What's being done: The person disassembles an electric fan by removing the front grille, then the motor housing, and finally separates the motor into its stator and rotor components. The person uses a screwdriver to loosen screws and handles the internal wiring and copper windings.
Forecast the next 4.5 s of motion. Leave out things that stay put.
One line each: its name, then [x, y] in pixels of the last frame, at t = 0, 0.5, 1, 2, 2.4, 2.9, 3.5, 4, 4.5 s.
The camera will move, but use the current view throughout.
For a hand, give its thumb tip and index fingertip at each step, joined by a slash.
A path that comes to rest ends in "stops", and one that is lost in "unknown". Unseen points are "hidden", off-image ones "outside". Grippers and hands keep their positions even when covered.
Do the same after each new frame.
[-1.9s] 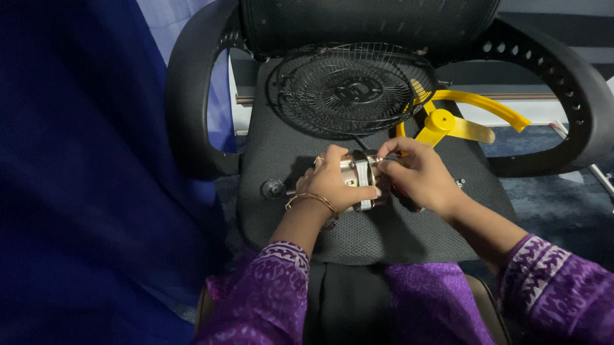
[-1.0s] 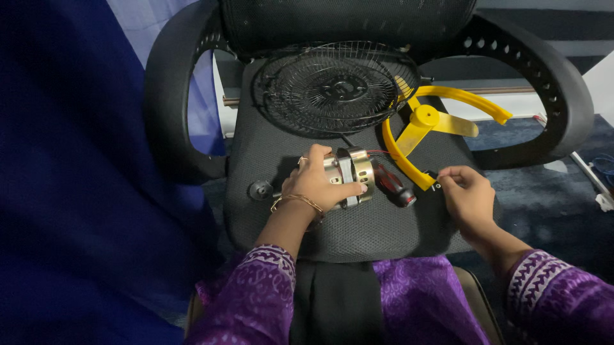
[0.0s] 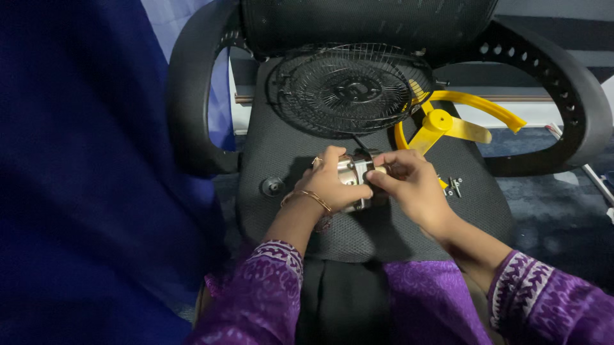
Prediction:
metal fan motor: [357, 181] [357, 181] [357, 181] [355, 177] [360, 176] [360, 166] [361, 170] [356, 177] [361, 151]
long silver bolt: hidden hidden [348, 165] [338, 142] [368, 158] [456, 159] hidden hidden hidden
left hand: [367, 195]/[339, 149] [355, 170]/[342, 145] [356, 169]/[347, 146] [325, 144]/[323, 144] [361, 157]/[356, 157] [365, 184]/[356, 143] [360, 201]/[358, 141] [351, 203]/[346, 148] [379, 182]/[335, 134]
right hand: [372, 176]/[374, 163] [374, 174]/[374, 170] [367, 176]/[375, 165] [364, 172]/[375, 154] [372, 168]/[369, 152] [457, 166]/[463, 164] [402, 175]/[418, 151] [367, 180]/[376, 152] [386, 153]/[394, 125]

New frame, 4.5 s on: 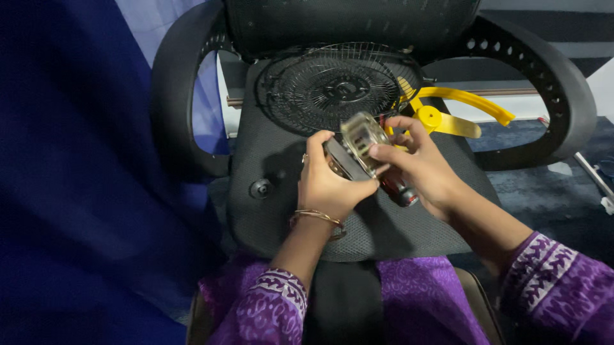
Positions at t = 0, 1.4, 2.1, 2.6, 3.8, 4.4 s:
metal fan motor: [355, 151] [348, 177] stops
left hand: [374, 182]/[329, 135] [355, 186]/[329, 143] [364, 179]/[330, 143] [362, 177]/[331, 142] [370, 179]/[354, 144] [369, 179]/[354, 142]
right hand: [380, 153]/[388, 124] [375, 170]/[366, 157] [383, 164]/[373, 155] [373, 174]/[362, 152] [375, 175]/[367, 160] [374, 174]/[366, 157]

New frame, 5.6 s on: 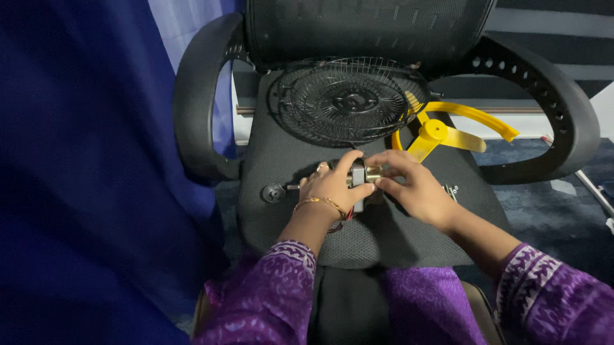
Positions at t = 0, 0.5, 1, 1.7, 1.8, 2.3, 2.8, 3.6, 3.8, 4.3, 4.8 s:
small metal nut: hidden hidden hidden hidden hidden [369, 173] [368, 172] [372, 175] [380, 171] [451, 188] [443, 197]
right hand: [380, 184]/[372, 165] [380, 184]/[369, 166] [378, 183]/[368, 167] [377, 176]/[369, 166] [374, 175]/[367, 166] [375, 173]/[370, 173] [375, 173]/[374, 167] [378, 183]/[376, 175] [386, 174]/[384, 175] [456, 189]/[453, 187] [448, 204]/[445, 193]

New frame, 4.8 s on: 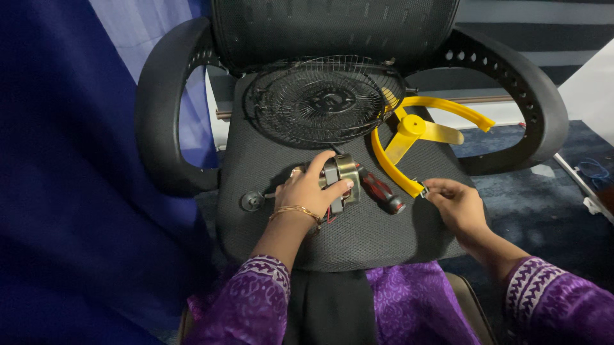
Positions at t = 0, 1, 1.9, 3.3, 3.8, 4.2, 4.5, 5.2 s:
long silver bolt: hidden hidden [316, 176] [432, 184] stops
left hand: [350, 184]/[329, 153] [340, 192]/[313, 160] [310, 166]/[309, 169] [354, 173]/[347, 159] [353, 174]/[346, 159] [352, 173]/[345, 159] [353, 174]/[345, 159] [327, 192]/[302, 144]
right hand: [430, 196]/[426, 184] [346, 182]/[346, 172] [348, 184]/[345, 172] [432, 185]/[431, 185] [431, 197]/[439, 188] [427, 200]/[436, 192] [432, 193]/[438, 185] [355, 195]/[356, 154]

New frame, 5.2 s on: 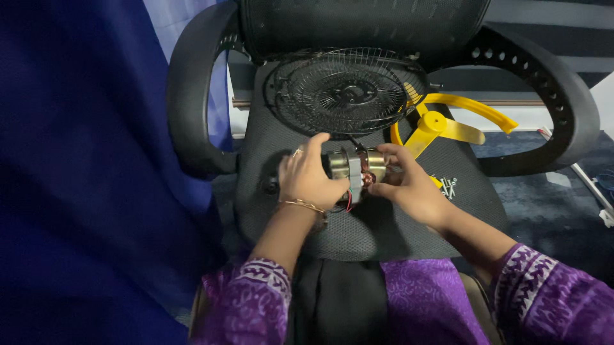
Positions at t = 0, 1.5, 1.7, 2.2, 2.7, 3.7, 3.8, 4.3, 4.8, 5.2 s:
left hand: [346, 184]/[324, 134] [358, 200]/[334, 160] [354, 195]/[327, 155] [344, 179]/[315, 146] [336, 171]/[317, 142] [354, 202]/[332, 144] [356, 204]/[333, 143] [356, 196]/[336, 152] [352, 197]/[330, 148] [358, 197]/[334, 147]
right hand: [374, 189]/[377, 149] [380, 178]/[374, 156] [383, 173]/[371, 156] [390, 164]/[373, 158] [397, 160]/[380, 159] [365, 169]/[368, 159] [366, 166]/[370, 158] [366, 170]/[374, 161] stops

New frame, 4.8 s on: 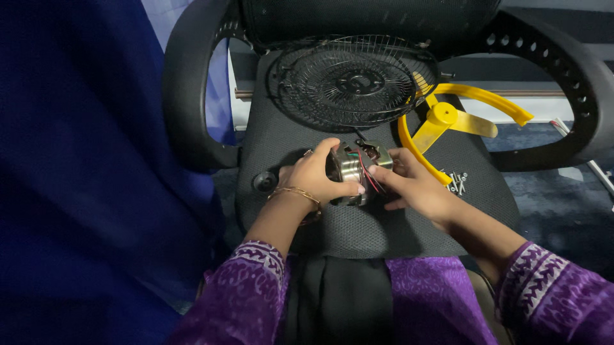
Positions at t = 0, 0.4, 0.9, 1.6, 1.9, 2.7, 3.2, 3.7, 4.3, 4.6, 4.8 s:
metal fan motor: [358, 170] [359, 169] [361, 167] [365, 163] [366, 160] [363, 163] [362, 165] [360, 172] [366, 173] stops
left hand: [358, 195]/[336, 143] [364, 194]/[340, 142] [366, 194]/[328, 139] [368, 193]/[341, 132] [370, 194]/[343, 127] [379, 189]/[342, 140] [374, 192]/[330, 132] [367, 205]/[344, 140] [378, 208]/[355, 144] [377, 212]/[360, 142] [382, 215]/[361, 137]
right hand: [375, 171]/[382, 158] [377, 168]/[380, 160] [383, 165]/[381, 159] [387, 148]/[381, 158] [386, 152]/[381, 160] [379, 171]/[382, 163] [379, 173]/[380, 162] [390, 168]/[386, 157] [388, 163]/[375, 158] stops

